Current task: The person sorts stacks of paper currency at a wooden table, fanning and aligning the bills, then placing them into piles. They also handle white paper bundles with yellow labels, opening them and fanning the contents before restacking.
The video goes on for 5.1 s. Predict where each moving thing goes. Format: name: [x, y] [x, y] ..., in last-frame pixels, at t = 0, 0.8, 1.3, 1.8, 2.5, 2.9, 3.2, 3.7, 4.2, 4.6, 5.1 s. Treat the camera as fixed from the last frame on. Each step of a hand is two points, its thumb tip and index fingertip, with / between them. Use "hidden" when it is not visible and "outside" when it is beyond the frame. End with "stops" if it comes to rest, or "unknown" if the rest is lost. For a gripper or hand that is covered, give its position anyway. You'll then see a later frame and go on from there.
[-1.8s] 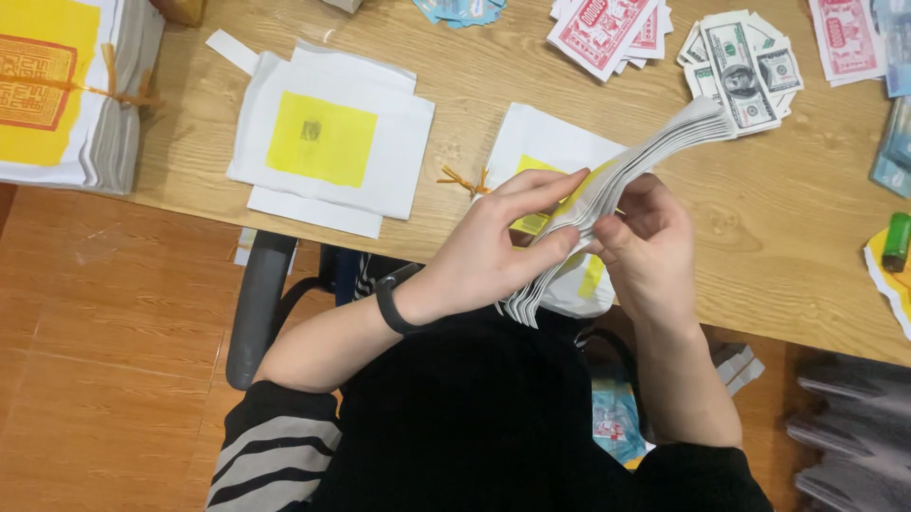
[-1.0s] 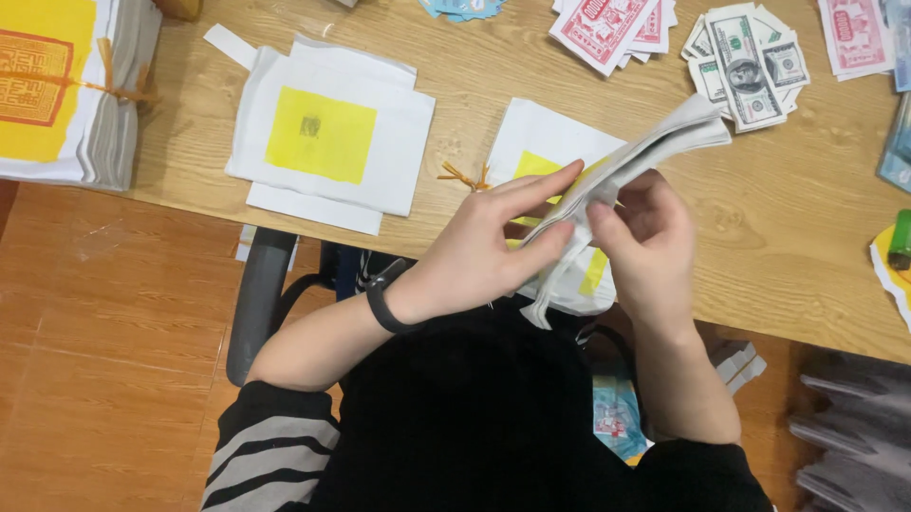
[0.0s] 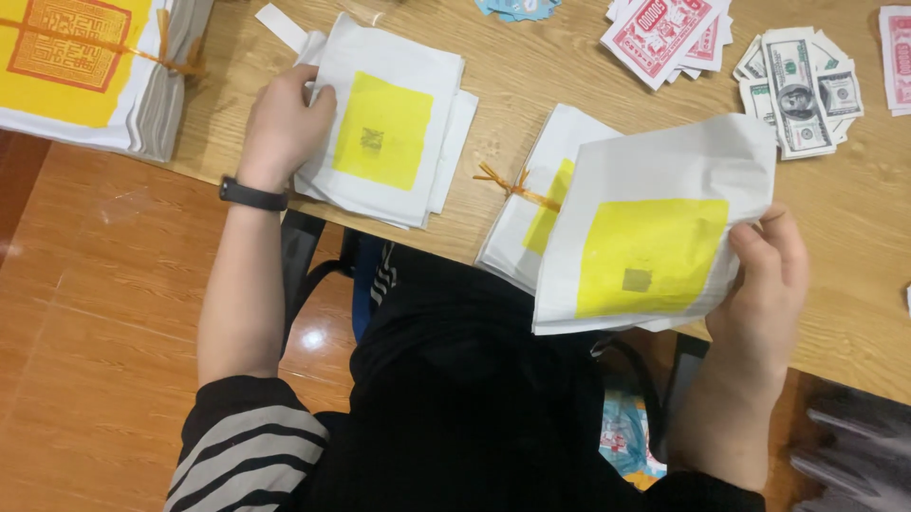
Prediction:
white paper sheets with yellow square: [655, 239] [383, 117] [378, 123] [367, 118] stops
white paper sheets with yellow square: [384, 125] [356, 201] hidden hidden hidden hidden hidden hidden hidden hidden hidden
white paper sheets with yellow square: hidden hidden hidden [570, 215] [588, 217] [589, 217] [589, 218] [596, 245] [558, 297] [601, 245] [606, 199]
left hand: [326, 88]/[326, 83] [310, 69]/[308, 61] [316, 87]/[293, 54] [434, 156]/[412, 100] [557, 299]/[566, 280] [566, 280]/[566, 276] [567, 269]/[568, 267] [506, 212]/[564, 213] [516, 291]/[541, 286] [584, 227]/[598, 224] [623, 200]/[618, 130]
right hand: [736, 231]/[731, 221] [472, 97]/[474, 77] [463, 113]/[470, 85] [672, 140]/[657, 147] [635, 296]/[633, 270] [620, 309]/[622, 265] [612, 309]/[614, 267] [650, 265]/[672, 261] [608, 372]/[599, 374] [678, 173]/[727, 146] [599, 229]/[617, 183]

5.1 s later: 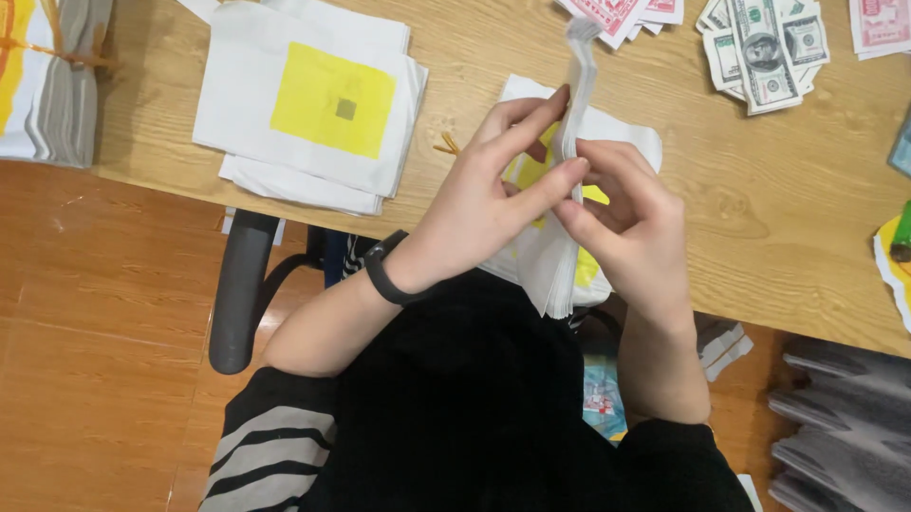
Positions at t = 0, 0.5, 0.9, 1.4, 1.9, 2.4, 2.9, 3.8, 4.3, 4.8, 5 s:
white paper sheets with yellow square: [565, 171] [568, 173] [568, 177] [567, 176] [565, 178] [558, 178] [564, 179] [578, 186] [579, 188] [572, 189] [565, 198]
left hand: [578, 172]/[570, 95] [566, 180]/[574, 109] [569, 187]/[579, 110] [571, 183]/[582, 113] [569, 171]/[581, 115] [559, 173]/[580, 124] [564, 174]/[585, 125] [581, 189]/[603, 139] [585, 190]/[604, 142] [581, 186]/[599, 145] [569, 200]/[594, 156]
right hand: [559, 204]/[575, 153] [580, 198]/[578, 151] [581, 199]/[582, 157] [582, 198]/[580, 160] [580, 196]/[581, 160] [575, 198]/[574, 162] [577, 199]/[577, 162] [591, 171]/[591, 171] [591, 173]/[595, 178] [585, 175]/[595, 180] [577, 189]/[587, 187]

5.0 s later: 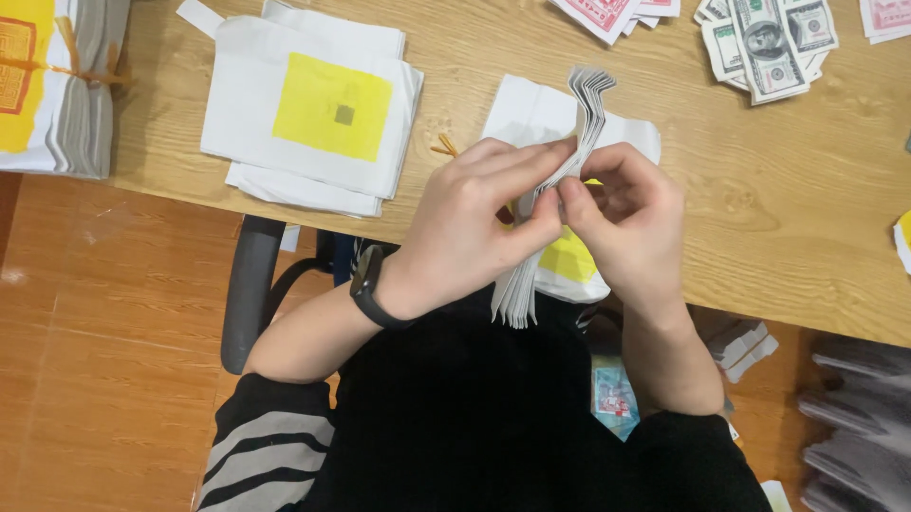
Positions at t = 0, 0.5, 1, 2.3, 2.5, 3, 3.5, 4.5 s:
white paper sheets with yellow square: [552, 192] [578, 202] [604, 213] [304, 100] stops
white paper sheets with yellow square: hidden [388, 144] [314, 104] [310, 196] hidden hidden hidden hidden
white paper sheets with yellow square: hidden hidden hidden hidden hidden [568, 199] [574, 195] [573, 241]
left hand: [551, 193]/[574, 149] [311, 112]/[318, 46] [238, 69]/[262, 14] [229, 57]/[204, 76] [226, 54]/[209, 34] [427, 167]/[407, 109] [485, 204]/[487, 182] [535, 255]/[538, 234]
right hand: [566, 184]/[575, 181] [655, 205]/[661, 182] [695, 191]/[670, 173] [404, 81]/[415, 51] [432, 59]/[438, 40] [685, 145]/[670, 147] [555, 298]/[562, 254] [581, 311]/[570, 306]

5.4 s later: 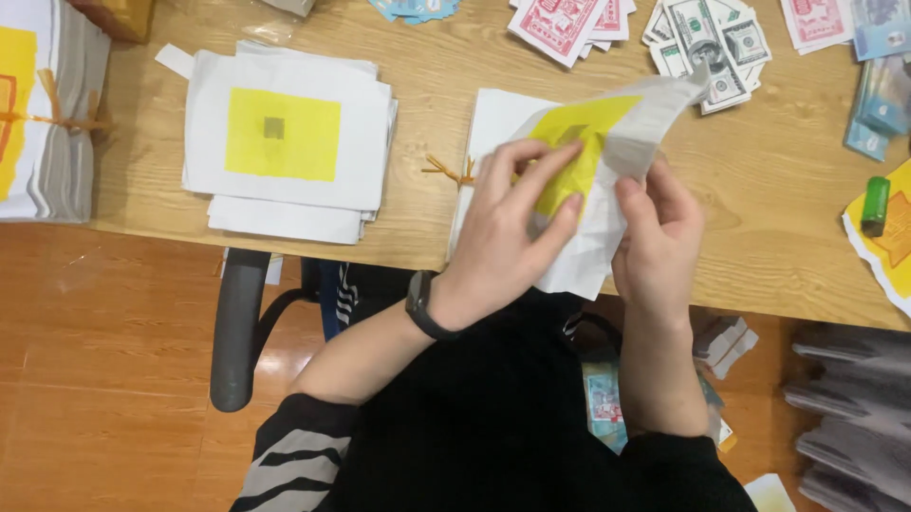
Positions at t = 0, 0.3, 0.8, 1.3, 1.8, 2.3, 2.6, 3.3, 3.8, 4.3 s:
white paper sheets with yellow square: [591, 178] [604, 174] [605, 178] [600, 177] [589, 172] [582, 174] [580, 174] [562, 178] [598, 173] [450, 242]
white paper sheets with yellow square: hidden hidden hidden hidden hidden hidden hidden [392, 127] [286, 129] [252, 135]
left hand: [570, 185]/[561, 121] [581, 203]/[590, 134] [579, 222]/[602, 154] [577, 229]/[592, 150] [571, 226]/[583, 153] [556, 217]/[576, 150] [552, 216]/[572, 151] [322, 131]/[322, 75] [221, 137]/[220, 90] [401, 223]/[397, 176]
right hand: [621, 179]/[615, 151] [600, 199]/[615, 133] [607, 184]/[632, 131] [603, 188]/[623, 126] [592, 182]/[612, 120] [583, 183]/[610, 123] [586, 179]/[608, 122] [618, 169]/[660, 105] [648, 174]/[683, 100] [500, 226]/[467, 172]

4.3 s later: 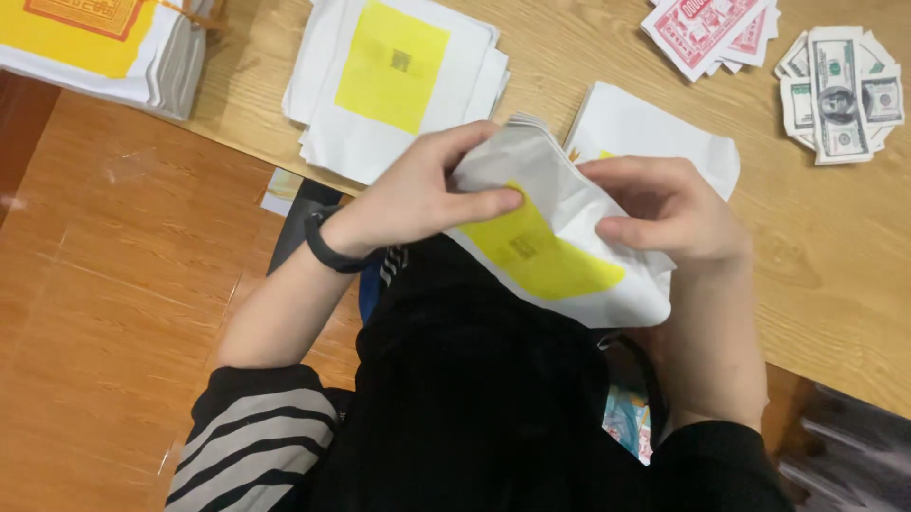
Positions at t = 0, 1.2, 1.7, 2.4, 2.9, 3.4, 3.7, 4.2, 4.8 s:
white paper sheets with yellow square: [548, 235] [388, 89] stops
white paper sheets with yellow square: hidden [627, 199] [627, 206] [637, 278] [639, 178] [675, 211] [666, 216] stops
left hand: [516, 204]/[521, 155] [592, 279]/[611, 263] [616, 265]/[617, 258] [604, 270]/[620, 261] [639, 189]/[645, 131] [683, 239]/[706, 138] [672, 241]/[702, 146] [661, 240]/[697, 150] [658, 238]/[689, 149]
right hand: [599, 231]/[579, 168] [717, 191]/[701, 207] [686, 277]/[687, 260] [687, 273]/[679, 257] [721, 185]/[747, 155] [689, 206]/[702, 174] [693, 209]/[697, 181] [694, 210]/[693, 186] [685, 203]/[687, 188]

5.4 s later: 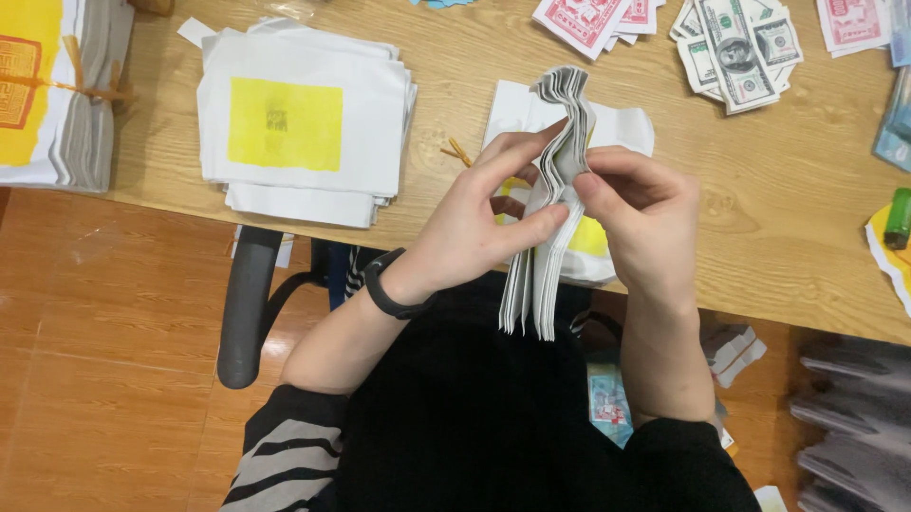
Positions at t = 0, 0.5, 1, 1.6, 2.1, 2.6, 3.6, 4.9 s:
white paper sheets with yellow square: [555, 196] [569, 205] [596, 196] [432, 232] [294, 108] stops
white paper sheets with yellow square: hidden [484, 194] [305, 122] [281, 119] [281, 119] hidden hidden hidden
white paper sheets with yellow square: hidden hidden hidden hidden [574, 181] [574, 181] [577, 200] [637, 138]
left hand: [560, 214]/[563, 126] [457, 162]/[469, 92] [236, 87]/[233, 15] [393, 197]/[413, 158] [208, 90]/[199, 55] [525, 267]/[538, 230] [537, 215]/[528, 175] [628, 183]/[637, 104]
right hand: [578, 180]/[588, 164] [613, 190]/[615, 183] [678, 158]/[671, 156] [474, 166]/[459, 165] [387, 95]/[395, 51] [620, 170]/[615, 171] [617, 219]/[620, 210] [629, 149]/[680, 88]

